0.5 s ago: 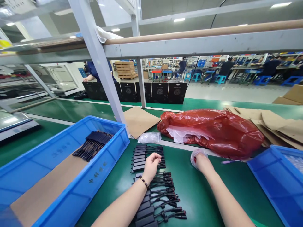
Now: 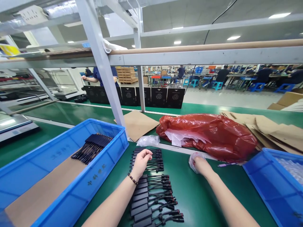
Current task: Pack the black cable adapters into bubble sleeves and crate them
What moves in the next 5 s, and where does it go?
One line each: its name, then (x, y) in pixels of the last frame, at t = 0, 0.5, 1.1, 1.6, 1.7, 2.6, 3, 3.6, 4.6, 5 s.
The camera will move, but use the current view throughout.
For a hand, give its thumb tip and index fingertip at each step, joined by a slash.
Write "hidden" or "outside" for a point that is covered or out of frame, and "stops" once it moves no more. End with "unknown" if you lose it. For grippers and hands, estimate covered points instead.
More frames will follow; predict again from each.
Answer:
left hand: (151, 155)/(152, 155) (154, 171)/(158, 162) (153, 170)/(156, 168) (156, 170)/(160, 162) (160, 171)/(162, 161) (162, 159)/(162, 160) (163, 159)/(161, 160) (165, 160)/(161, 162) (163, 157)/(161, 160) (163, 160)/(161, 163)
right hand: (195, 163)/(193, 163) (194, 163)/(193, 165) (197, 164)/(195, 163) (196, 159)/(195, 158) (191, 159)/(191, 157) (165, 158)/(166, 158) (166, 158)/(167, 160) (164, 157)/(165, 162) stops

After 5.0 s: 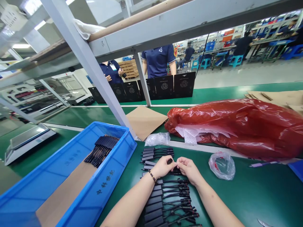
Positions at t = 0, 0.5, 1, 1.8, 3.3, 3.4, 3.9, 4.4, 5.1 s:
left hand: (176, 164)/(173, 167) (176, 160)/(175, 163) (175, 159)/(174, 162) (175, 163)/(173, 165) (174, 161)/(173, 162) (175, 161)/(173, 163) (175, 161)/(174, 163) (172, 160)/(174, 160) (165, 159)/(169, 147)
right hand: (175, 161)/(178, 165) (179, 161)/(180, 157) (179, 158)/(179, 158) (174, 161)/(177, 165) (174, 159)/(176, 163) (174, 160)/(176, 164) (176, 158)/(177, 161) (185, 160)/(184, 152) (186, 154)/(187, 151)

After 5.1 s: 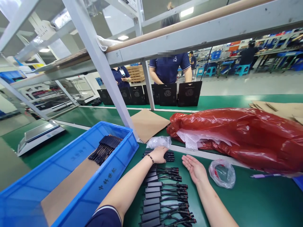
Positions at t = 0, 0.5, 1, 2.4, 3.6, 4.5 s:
left hand: (165, 162)/(170, 150) (165, 161)/(169, 156) (168, 160)/(168, 156) (173, 156)/(173, 158) stops
right hand: (186, 159)/(187, 156) (186, 157)/(186, 156) (186, 157)/(186, 157) (173, 156)/(174, 159) (177, 154)/(177, 153) (172, 156)/(174, 160)

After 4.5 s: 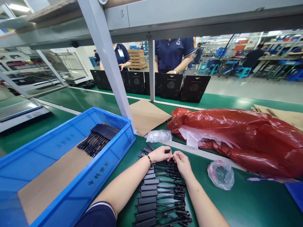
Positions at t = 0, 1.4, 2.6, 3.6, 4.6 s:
left hand: (174, 155)/(171, 157) (173, 152)/(174, 151) (171, 152)/(170, 151) (173, 152)/(170, 153) (172, 149)/(170, 149)
right hand: (173, 153)/(174, 158) (220, 175)/(214, 173) (178, 148)/(178, 149) (171, 150)/(173, 155) (173, 148)/(173, 150)

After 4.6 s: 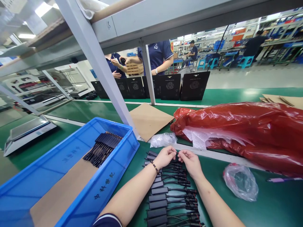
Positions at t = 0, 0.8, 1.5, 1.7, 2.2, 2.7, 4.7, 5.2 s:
large red plastic bag: (242, 134) (242, 134) (242, 134) (242, 134) (242, 134) (242, 134) (261, 119) (258, 120)
bunch of bubble sleeves: (205, 138) (205, 138) (205, 138) (205, 138) (205, 138) (205, 138) (210, 124) (210, 126)
left hand: (177, 153)/(176, 154) (180, 156)/(175, 158) (179, 157)/(176, 157) (180, 155)/(178, 156) (171, 154)/(172, 154) (163, 160)/(161, 155) (190, 101)/(192, 102) (189, 97)/(192, 100)
right hand: (178, 152)/(179, 154) (176, 154)/(180, 160) (176, 157)/(178, 160) (180, 153)/(181, 154) (188, 151)/(188, 152) (221, 177)/(228, 165) (202, 123)/(205, 120) (216, 126)/(218, 125)

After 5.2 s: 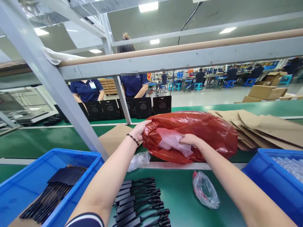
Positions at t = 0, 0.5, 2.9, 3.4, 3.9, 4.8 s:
large red plastic bag: (190, 136) (194, 140) (175, 159) (190, 162) (183, 152) (178, 148)
bunch of bubble sleeves: (174, 141) hidden hidden (198, 155) (190, 156) (190, 156)
single bubble sleeve: hidden hidden hidden hidden (213, 127) (224, 141)
left hand: (153, 120)/(155, 123) (155, 119)/(161, 122) (151, 130)/(154, 134) (171, 146)/(168, 141) (157, 129)/(155, 128) (156, 130)/(154, 126)

